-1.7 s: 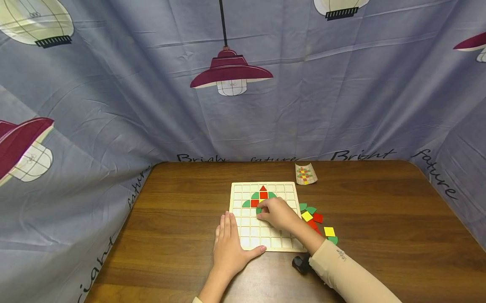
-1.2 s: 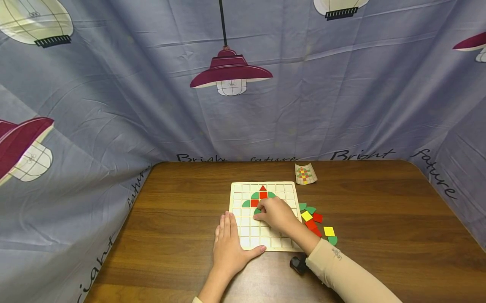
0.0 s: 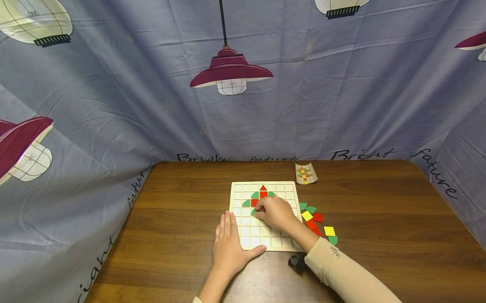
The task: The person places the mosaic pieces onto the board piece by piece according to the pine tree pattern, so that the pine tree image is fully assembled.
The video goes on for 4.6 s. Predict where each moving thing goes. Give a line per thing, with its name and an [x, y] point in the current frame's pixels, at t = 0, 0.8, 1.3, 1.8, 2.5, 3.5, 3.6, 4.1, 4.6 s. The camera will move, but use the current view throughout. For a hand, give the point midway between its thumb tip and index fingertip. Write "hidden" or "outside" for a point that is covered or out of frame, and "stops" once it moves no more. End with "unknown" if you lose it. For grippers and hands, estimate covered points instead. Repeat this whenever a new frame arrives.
red square tile: [318, 217] [318, 217] [318, 216] [317, 216] [321, 215] [269, 210] [267, 210] stops
right hand: [260, 216] [268, 214] [302, 211] [322, 215] [325, 216] [272, 211] [270, 211] [268, 213] [268, 215]

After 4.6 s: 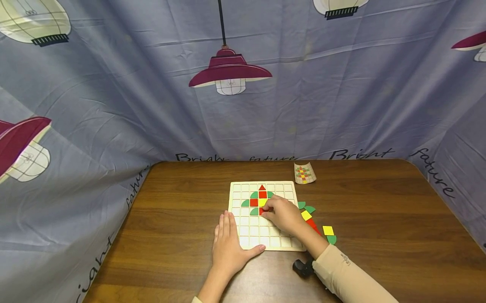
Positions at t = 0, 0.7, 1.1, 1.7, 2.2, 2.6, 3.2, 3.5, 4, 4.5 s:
green quarter-circle tile: hidden hidden [310, 209] [312, 210] [309, 205] [289, 207] [274, 208] stops
right hand: [267, 215] [288, 210] [311, 209] [316, 212] [310, 207] [290, 210] [273, 212] stops

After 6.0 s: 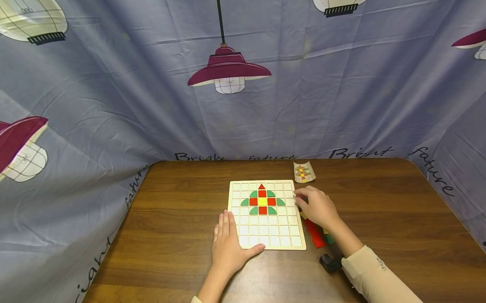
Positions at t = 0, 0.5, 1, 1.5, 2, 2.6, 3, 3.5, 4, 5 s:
green quarter-circle tile: [301, 204] [300, 204] [305, 202] [305, 200] [290, 203] [272, 214] [256, 215] [245, 219] stops
right hand: [299, 198] [305, 204] [310, 204] [303, 202] [289, 206] [270, 219] [258, 216] [246, 221] [246, 222] [250, 223]

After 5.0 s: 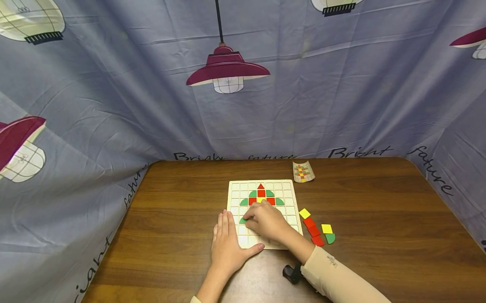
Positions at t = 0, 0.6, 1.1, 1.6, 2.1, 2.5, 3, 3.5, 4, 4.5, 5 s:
red square tile: [309, 222] [309, 222] [309, 222] [307, 223] [307, 223] [307, 223] [309, 223] [309, 220] [283, 214] [254, 217] [253, 217]
right hand: [249, 223] [287, 218] [316, 225] [313, 226] [311, 225] [310, 226] [311, 226] [312, 223] [286, 217] [257, 220] [255, 221]

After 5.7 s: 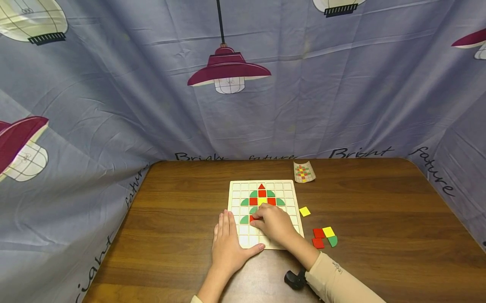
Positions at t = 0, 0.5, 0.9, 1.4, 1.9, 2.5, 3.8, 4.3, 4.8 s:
yellow square tile: [305, 211] [305, 211] [305, 212] [305, 212] [302, 210] [272, 217] [262, 219] stops
right hand: [256, 223] [262, 224] [293, 212] [311, 214] [310, 212] [278, 217] [268, 223] [274, 220] [315, 219]

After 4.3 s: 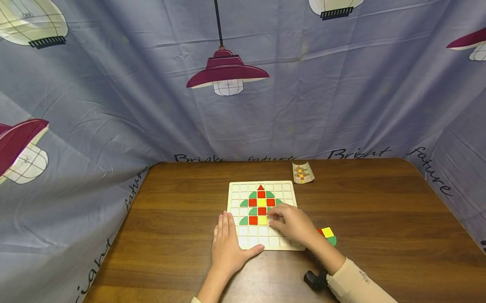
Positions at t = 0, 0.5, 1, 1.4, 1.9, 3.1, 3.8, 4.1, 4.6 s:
red square tile: [320, 231] [320, 231] [320, 231] [320, 231] [317, 232] [290, 216] [274, 217] [272, 218] [271, 220]
right hand: [273, 221] [313, 219] [328, 229] [327, 230] [322, 234] [295, 218] [277, 219] stops

